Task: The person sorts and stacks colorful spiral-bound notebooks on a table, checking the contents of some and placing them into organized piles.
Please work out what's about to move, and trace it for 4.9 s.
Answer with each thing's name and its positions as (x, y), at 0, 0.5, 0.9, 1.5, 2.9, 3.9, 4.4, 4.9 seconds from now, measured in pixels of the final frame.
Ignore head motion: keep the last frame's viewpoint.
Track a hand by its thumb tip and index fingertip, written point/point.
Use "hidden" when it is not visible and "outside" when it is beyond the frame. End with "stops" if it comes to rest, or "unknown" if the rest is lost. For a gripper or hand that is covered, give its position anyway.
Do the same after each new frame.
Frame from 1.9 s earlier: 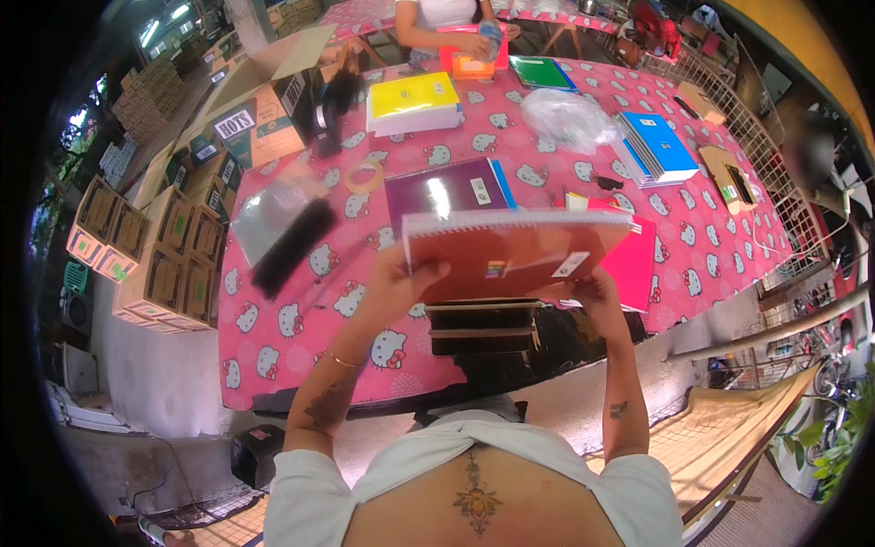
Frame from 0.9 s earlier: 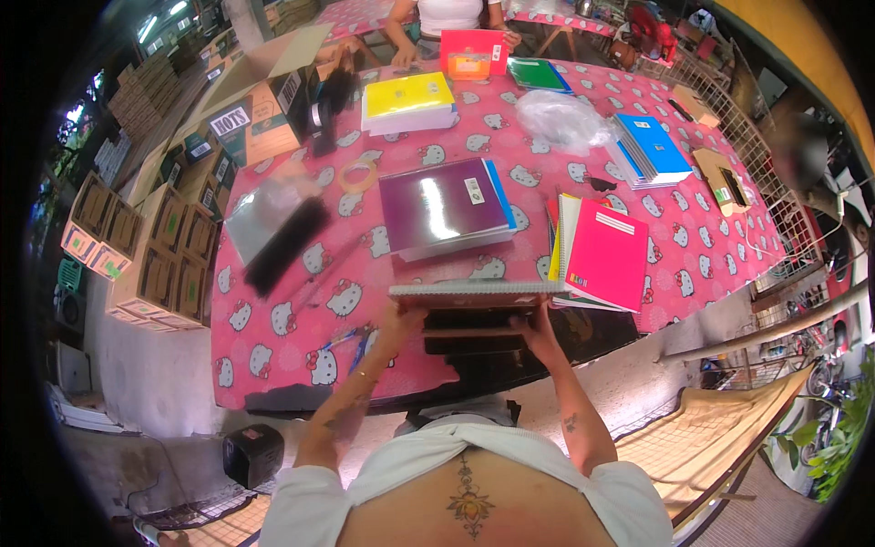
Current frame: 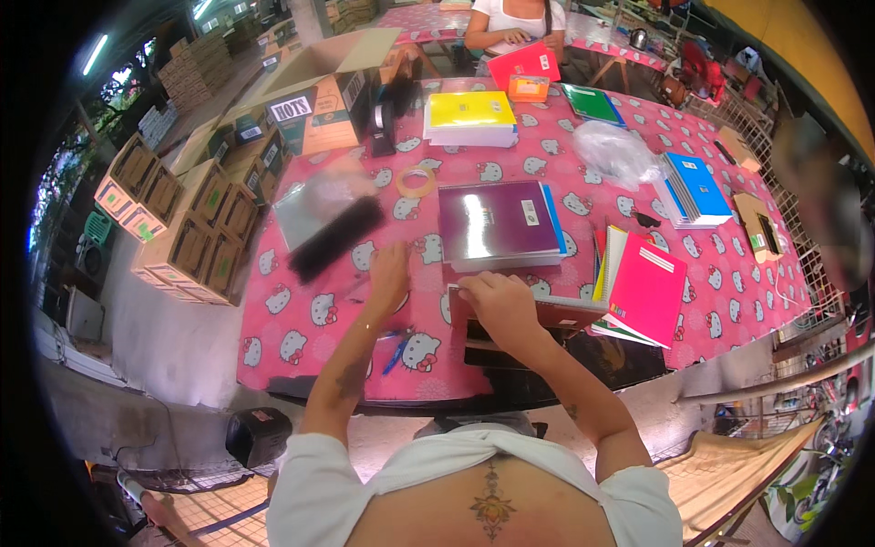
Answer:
brown spiral notebook: (536, 312) (533, 313) (536, 312) (534, 314) (538, 314) (524, 307) (510, 305) (517, 302)
single black spiral coil: (364, 280) (411, 298) (395, 294) (393, 317) (383, 304) (390, 272) (406, 291) (433, 288)
left hand: (409, 255)/(405, 247) (407, 287)/(394, 282) (410, 278)/(396, 277) (435, 306)/(433, 288) (448, 305)/(445, 285) (481, 319)/(458, 274) (488, 315)/(461, 265) (509, 328)/(489, 274)
right hand: (464, 298)/(464, 283) (460, 290)/(461, 285) (459, 290)/(462, 284) (456, 297)/(457, 291) (461, 303)/(461, 291) (488, 301)/(486, 290) (515, 301)/(514, 287) (515, 305)/(520, 294)

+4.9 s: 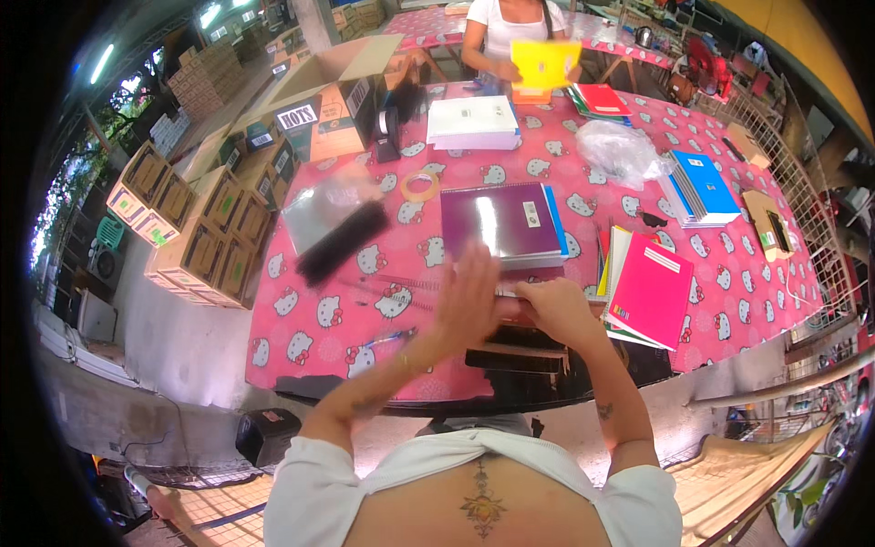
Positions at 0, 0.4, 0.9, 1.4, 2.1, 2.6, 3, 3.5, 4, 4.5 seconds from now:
brown spiral notebook: (520, 304) (544, 314) (517, 302) (530, 304) (523, 298) (511, 300) (517, 318) (547, 307) (557, 303) (557, 303)
dark slotted notebook stand: (517, 351) (517, 351) (517, 351) (517, 351) (517, 351) (517, 351) (520, 347) (534, 341) (527, 332) (527, 332)
bundle of black spiral coils: (343, 242) (343, 242) (343, 242) (343, 242) (343, 242) (343, 242) (343, 242) (341, 239) (349, 243) (330, 286)
single black spiral coil: (431, 286) (449, 297) (488, 288) (499, 284) (510, 283) (506, 287) hidden hidden hidden hidden
left hand: (513, 329)/(495, 276) (505, 316)/(498, 297) (527, 357)/(510, 313) (532, 316)/(515, 265) (566, 309)/(550, 255) (587, 340)/(581, 287) (491, 357)/(469, 330) (356, 286)/(331, 246) (353, 272)/(342, 230) (343, 246)/(323, 214)
right hand: (518, 306)/(523, 295) (574, 324)/(579, 281) (558, 314)/(553, 298) (554, 320)/(547, 297) (556, 319)/(549, 294) (552, 324)/(546, 294) (553, 340)/(553, 314) (570, 355)/(577, 342) (450, 364)/(458, 347) (390, 337)/(387, 328)

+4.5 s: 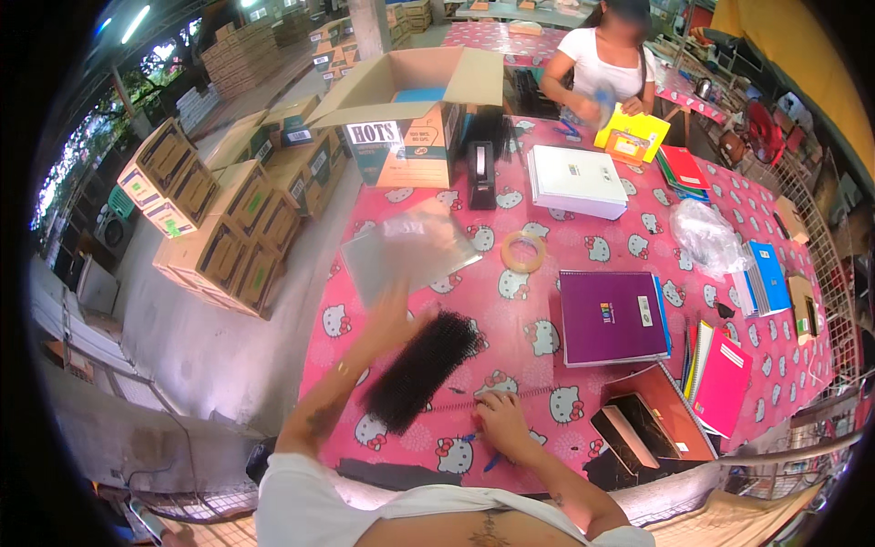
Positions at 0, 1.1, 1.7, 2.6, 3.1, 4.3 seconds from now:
brown spiral notebook: (666, 410) (666, 410) (666, 410) (645, 407) (651, 419) (672, 431)
dark slotted notebook stand: (636, 432) (636, 432) (633, 434) (624, 431) (638, 414) (626, 424)
black tape dispenser: (481, 175) (510, 266) (501, 267) stops
roll of beige tape: (522, 252) (543, 310) (536, 312) stops
pack of clear plastic sleeves: (409, 252) (409, 252) (381, 290) stops
blue-handled pliers: (484, 449) (484, 449) (484, 449) (484, 449) (484, 449) (588, 459)
left hand: (435, 318)/(407, 272) (503, 318)/(498, 293) (374, 330)/(374, 320) (624, 458)/(613, 431) (620, 410)/(634, 385) (577, 454)/(587, 443)
right hand: (480, 421)/(478, 412) (530, 334)/(539, 323) (607, 444)/(616, 427) (657, 458)/(666, 443) (606, 483)/(628, 460) (619, 425)/(628, 419)

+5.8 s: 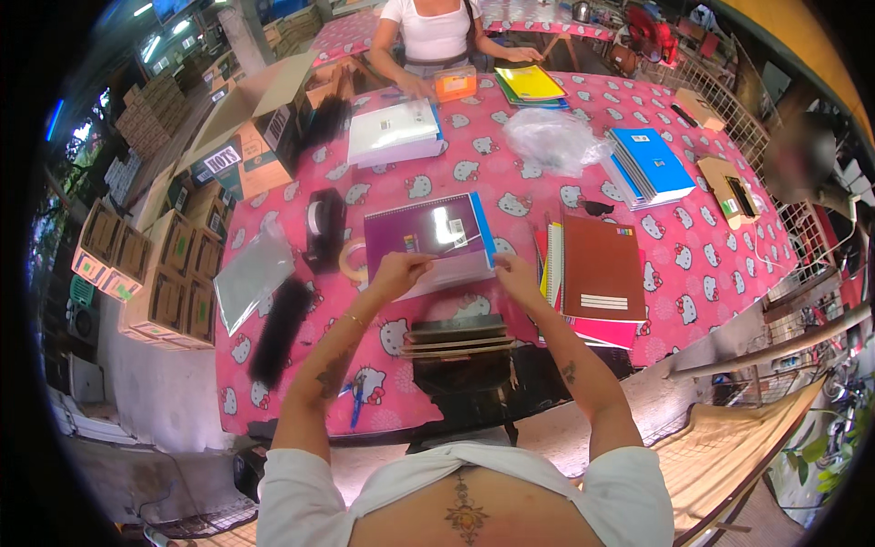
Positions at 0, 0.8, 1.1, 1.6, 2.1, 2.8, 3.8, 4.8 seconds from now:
orange spiral notebook: hidden hidden hidden (454, 256) (450, 258) (572, 193) (454, 352) (498, 302)
purple notebook: (424, 238) (424, 231) (415, 230) (398, 232) (414, 213) (419, 231) (426, 257) (426, 257)
left hand: (431, 268)/(435, 258) (462, 254)/(460, 239) (449, 238)/(444, 236) (437, 232)/(435, 225) (400, 221)/(400, 213) (451, 260)/(458, 243) (381, 384)/(374, 358) (432, 324)/(427, 298)
right hand: (497, 268)/(494, 255) (489, 259)/(481, 241) (481, 267)/(488, 247) (474, 252)/(490, 241) (470, 275)/(474, 268) (631, 251)/(628, 231) (511, 381)/(515, 360) (541, 330)/(546, 313)

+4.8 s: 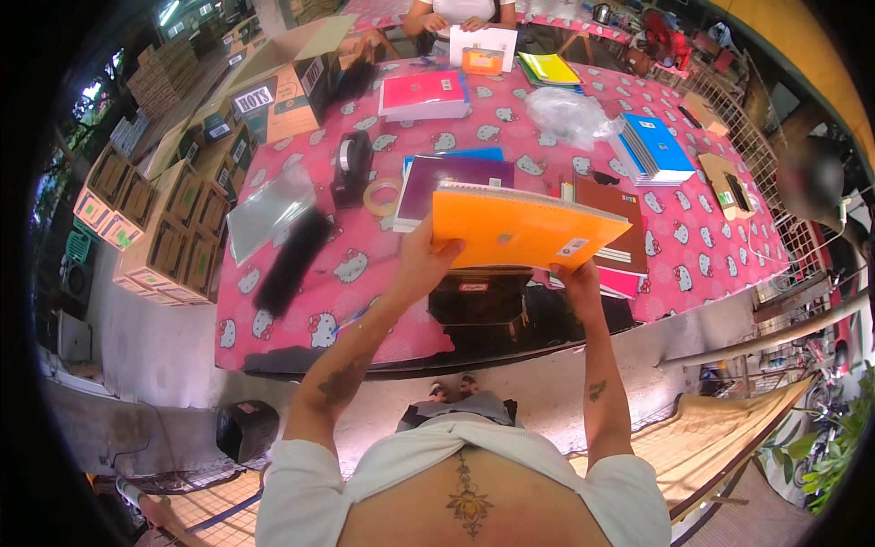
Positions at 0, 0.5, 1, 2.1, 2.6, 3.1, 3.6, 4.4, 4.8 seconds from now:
orange spiral notebook: (520, 228) (525, 231) (508, 240) (463, 255) (479, 255) (482, 251) (483, 252) (485, 256) (494, 259)
left hand: (460, 240)/(458, 214) (466, 239)/(463, 218) (447, 250)/(447, 234) (381, 259)/(371, 247) (381, 244)/(380, 239) (396, 249)/(393, 239) (398, 242)/(396, 242) (404, 249)/(396, 243) (409, 251)/(409, 241)
right hand: (555, 263)/(559, 249) (551, 267)/(553, 251) (537, 274)/(539, 256) (468, 266)/(479, 228) (427, 243)/(428, 237) (429, 239)/(427, 231) (431, 241)/(421, 230) (427, 248)/(421, 240) (430, 247)/(429, 242)

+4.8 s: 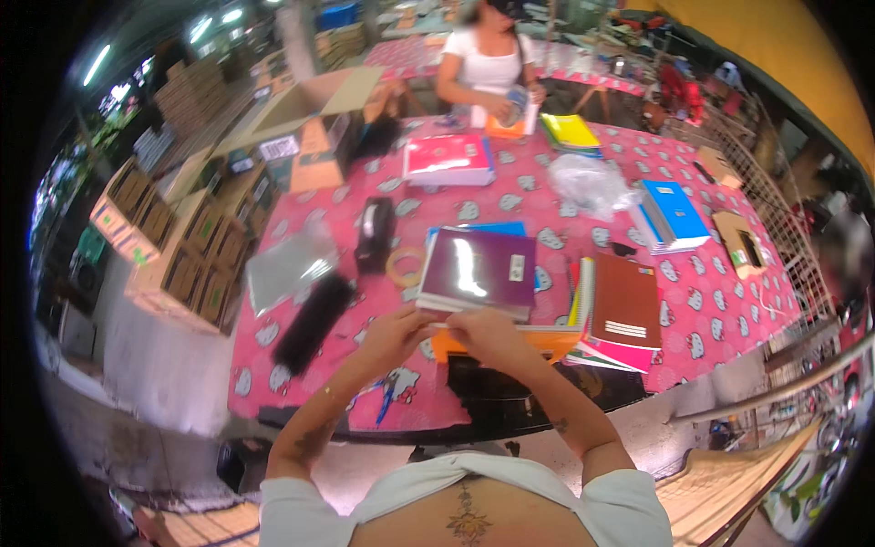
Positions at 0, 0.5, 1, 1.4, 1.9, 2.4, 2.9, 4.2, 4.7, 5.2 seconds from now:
orange spiral notebook: (517, 343) (520, 345) (523, 341) (516, 341) (507, 340) (512, 339) (501, 344) (496, 339) (498, 336) (492, 333)
single black spiral coil: (390, 328) (381, 331) (388, 330) (408, 327) (413, 323) (440, 316) (459, 330) (497, 323) stops
left hand: (435, 333)/(436, 322) (437, 334)/(437, 317) (441, 333)/(439, 321) (456, 349)/(441, 314) (466, 355)/(439, 312) (482, 356)/(457, 310) (496, 371)/(482, 335) (527, 368)/(506, 324) (545, 373)/(528, 328) (559, 377)/(543, 331)
right hand: (455, 330)/(454, 324) (452, 333)/(453, 329) (452, 333)/(451, 326) (474, 333)/(466, 323) (493, 332)/(486, 316) (494, 334)/(487, 315) (517, 338)/(514, 296) (538, 344)/(529, 321) stops

